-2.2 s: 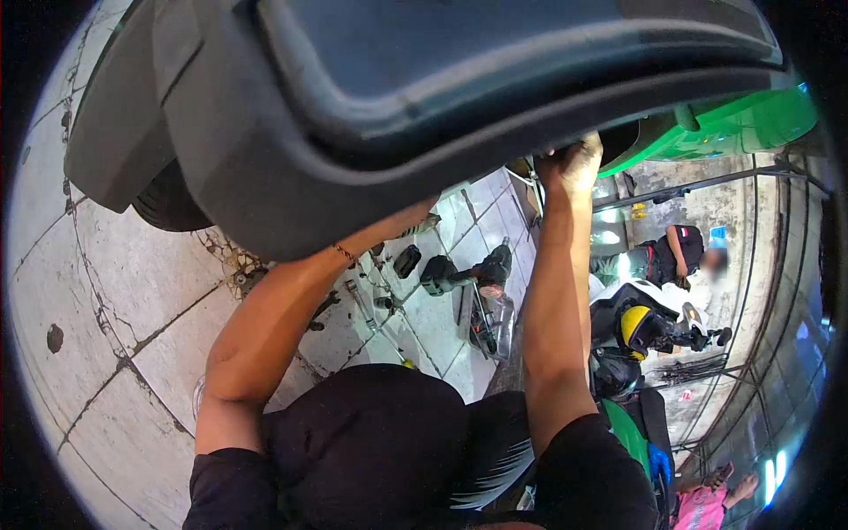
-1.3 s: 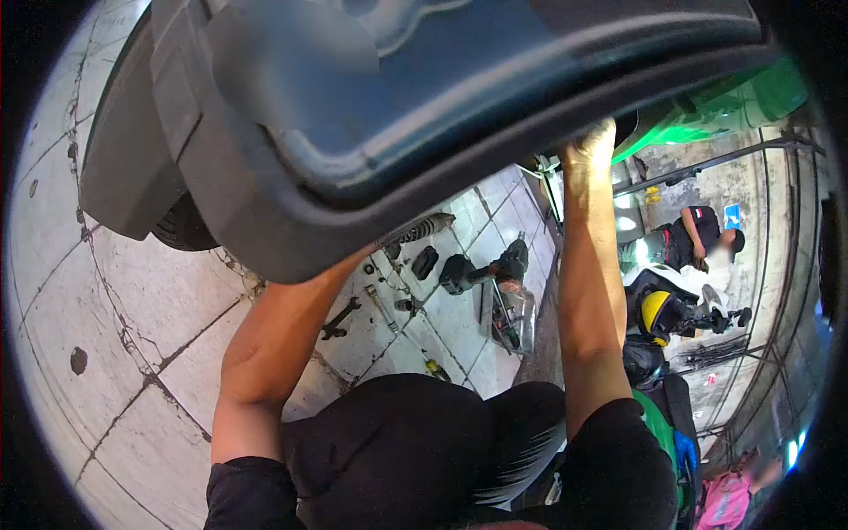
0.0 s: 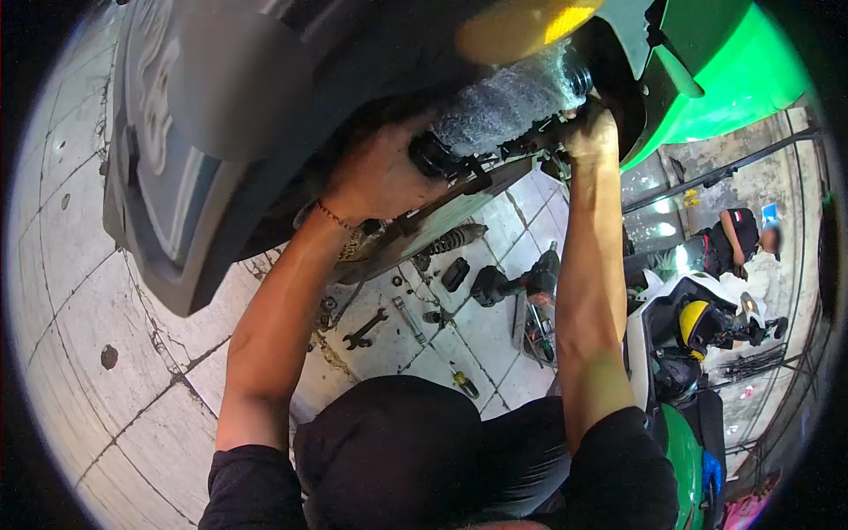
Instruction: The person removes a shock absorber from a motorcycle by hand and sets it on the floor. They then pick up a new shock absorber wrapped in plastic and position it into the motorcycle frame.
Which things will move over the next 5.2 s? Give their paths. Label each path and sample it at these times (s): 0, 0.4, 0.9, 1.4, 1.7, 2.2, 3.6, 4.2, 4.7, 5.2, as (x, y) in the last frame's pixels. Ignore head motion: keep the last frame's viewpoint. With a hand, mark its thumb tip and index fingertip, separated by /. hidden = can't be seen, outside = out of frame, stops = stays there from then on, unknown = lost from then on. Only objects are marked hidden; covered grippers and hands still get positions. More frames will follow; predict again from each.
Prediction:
shock absorber in bubble wrap: (501, 109) (503, 105) (508, 104) (453, 143) (436, 140) (467, 109) (382, 200) (355, 226) (367, 238) (346, 246)
yellow and black screwdriver: (460, 378) (460, 378) (460, 378) (460, 378) (460, 378) (476, 372) (539, 140) (565, 126) (569, 121) (571, 126)
left hand: (441, 174)/(442, 104) (442, 172)/(446, 102) (453, 170)/(445, 92) (447, 166)/(438, 94) (448, 171)/(445, 106) (448, 167)/(446, 107) (340, 298)/(319, 229) (320, 315)/(302, 250) (329, 332)/(314, 263) (310, 341)/(295, 270)
right hand: (587, 72)/(571, 61) (589, 75)/(577, 65) (586, 72)/(583, 64) (531, 202)/(520, 190) (412, 359)/(412, 347) (469, 373)/(480, 364) (533, 135)/(514, 140) (539, 130)/(540, 114) (546, 123)/(542, 99) (543, 121)/(544, 114)

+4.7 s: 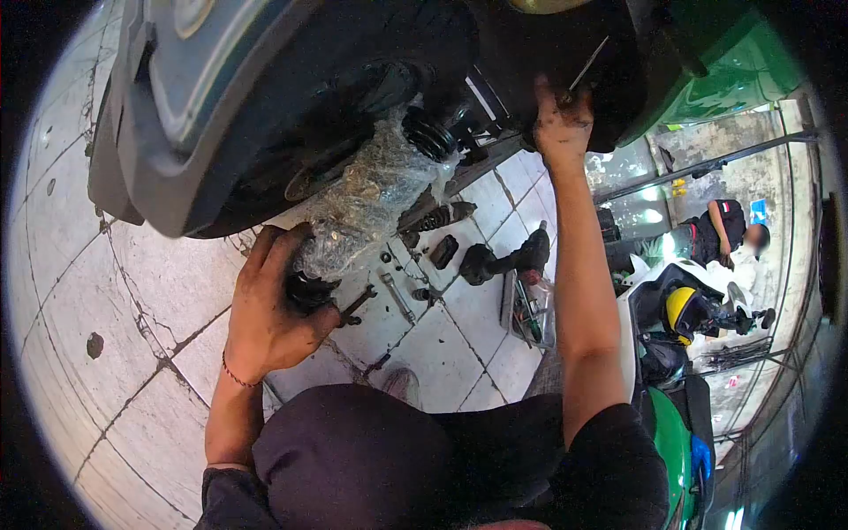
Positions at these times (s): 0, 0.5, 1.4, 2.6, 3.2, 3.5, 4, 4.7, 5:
shock absorber in bubble wrap: (364, 201) (343, 209) (376, 183) (496, 96) (494, 223) (495, 260) (491, 277) (491, 278) (495, 244)
yellow and black screwdriver: (568, 95) (571, 100) (554, 124) (439, 349) stops
left hand: (324, 302)/(309, 228) (303, 312)/(288, 235) (327, 292)/(312, 217) (442, 165)/(435, 90) (421, 314)/(414, 243) (423, 338)/(421, 268) (412, 311)/(410, 259) (392, 301)/(395, 254) (412, 315)/(411, 246)
right hand: (544, 99)/(541, 75) (541, 95)/(541, 89) (526, 117)/(535, 114) (437, 347)/(443, 332) (614, 177)/(593, 134) (627, 223)/(614, 170) (634, 282)/(640, 227) (636, 302)/(655, 242) (626, 194)/(600, 155)

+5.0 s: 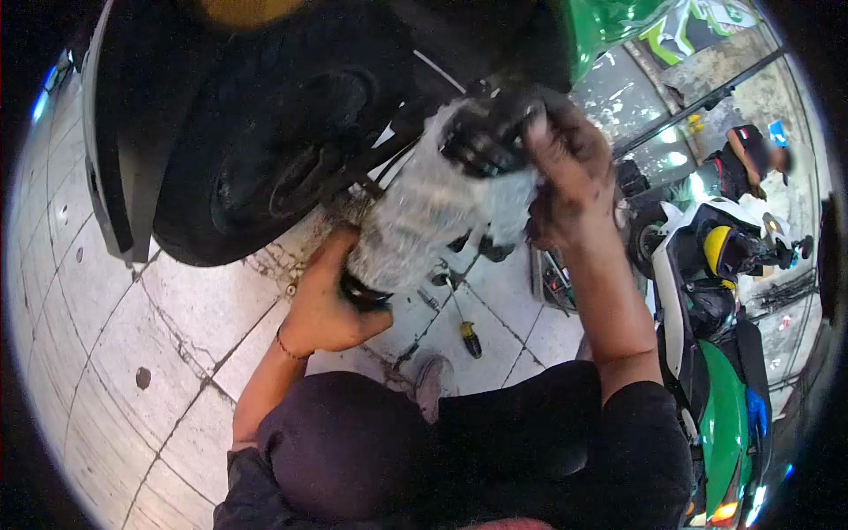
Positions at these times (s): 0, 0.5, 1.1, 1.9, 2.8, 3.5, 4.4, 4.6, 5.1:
shock absorber in bubble wrap: (424, 212) (452, 220) (461, 214) (396, 146) (399, 76) (412, 73) (420, 68) (415, 68) (433, 57)
left hand: (380, 296)/(363, 232) (424, 235)/(429, 247) (427, 215)/(437, 235) (336, 268)/(314, 210) (364, 166)/(321, 120) (376, 161)/(337, 120) (386, 156)/(343, 110) (374, 152)/(341, 113) (402, 135)/(354, 97)
right hand: (538, 118)/(513, 90) (531, 139)/(514, 125) (529, 124)/(505, 115) (501, 38)/(466, 28) outside outside outside outside outside

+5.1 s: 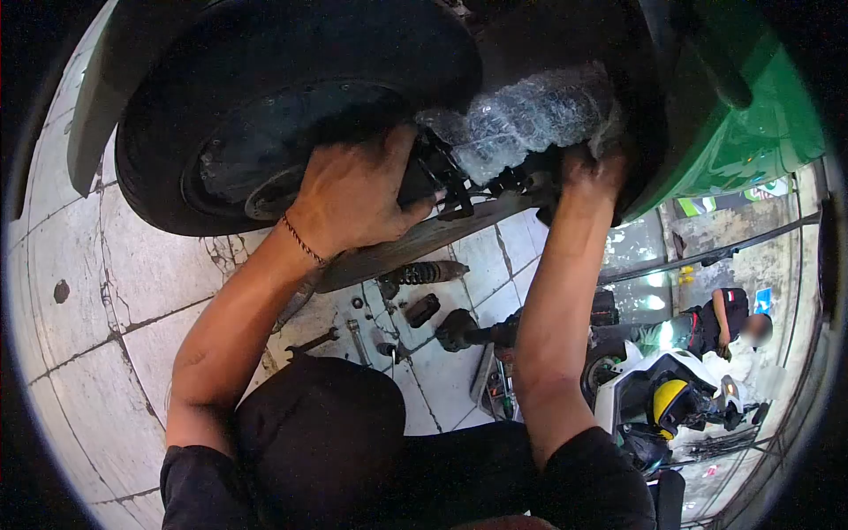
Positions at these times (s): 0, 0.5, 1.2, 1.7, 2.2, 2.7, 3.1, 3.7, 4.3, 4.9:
shock absorber in bubble wrap: (504, 130) (499, 145) (515, 202) (519, 200) (508, 170) (496, 133) (495, 130) (487, 123) (487, 119) (483, 130)
left hand: (426, 200)/(396, 130) (408, 215)/(388, 155) (273, 189)/(280, 171) (281, 206)/(275, 168) (463, 271)/(438, 179) (436, 204)/(422, 119) (401, 192)/(403, 118) (415, 186)/(401, 105) (411, 187)/(405, 104) (417, 193)/(410, 111)
right hand: (625, 92)/(604, 64) (616, 109)/(596, 76) (599, 136)/(573, 108) (547, 129)/(557, 110) (553, 111)/(563, 99) (612, 95)/(588, 62) (612, 102)/(587, 63) (625, 95)/(600, 57) (613, 108)/(582, 67) (577, 85)/(570, 62)

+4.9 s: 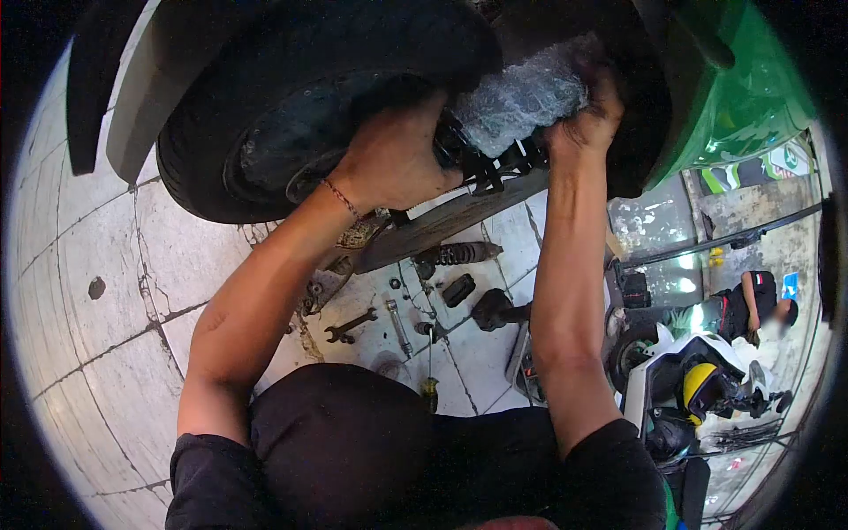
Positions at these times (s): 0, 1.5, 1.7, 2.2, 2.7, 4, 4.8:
shock absorber in bubble wrap: (506, 109) (514, 99) (514, 77) (513, 88) (513, 82) (499, 96) (525, 101)
left hand: (450, 168)/(438, 95) (442, 163)/(438, 82) (425, 144)/(434, 42) (437, 149)/(441, 51) (433, 150)/(436, 65) (478, 126)/(434, 70) (523, 95)/(499, 55)
right hand: (587, 63)/(580, 42) (610, 49)/(589, 26) (628, 29)/(615, 0) (622, 48)/(604, 16) (618, 35)/(604, 12) (584, 51)/(546, 38) (636, 68)/(604, 41)

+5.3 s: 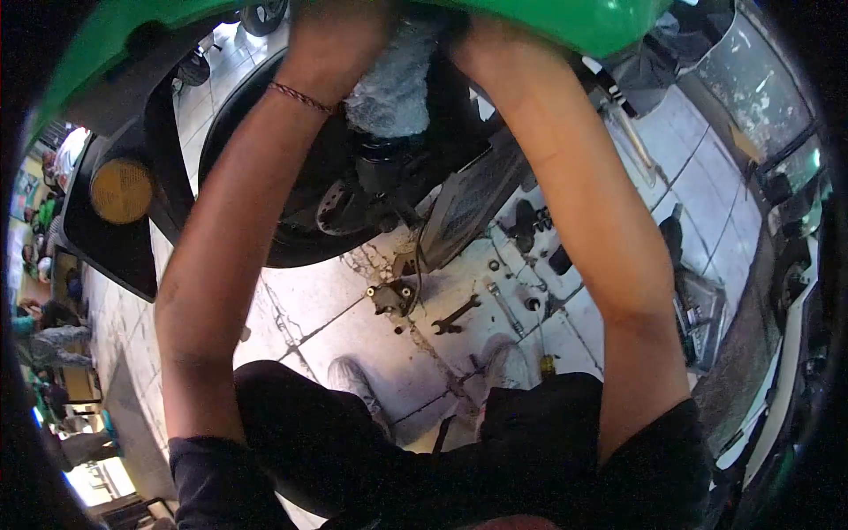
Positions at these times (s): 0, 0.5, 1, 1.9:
shock absorber in bubble wrap: (392, 99) (327, 68) (328, 72) (389, 102)
yellow and black screwdriver: (547, 363) (547, 363) (542, 338) (489, 350)
right hand: outside (588, 304)/(592, 300) (545, 326)/(547, 320) (477, 321)/(472, 309)

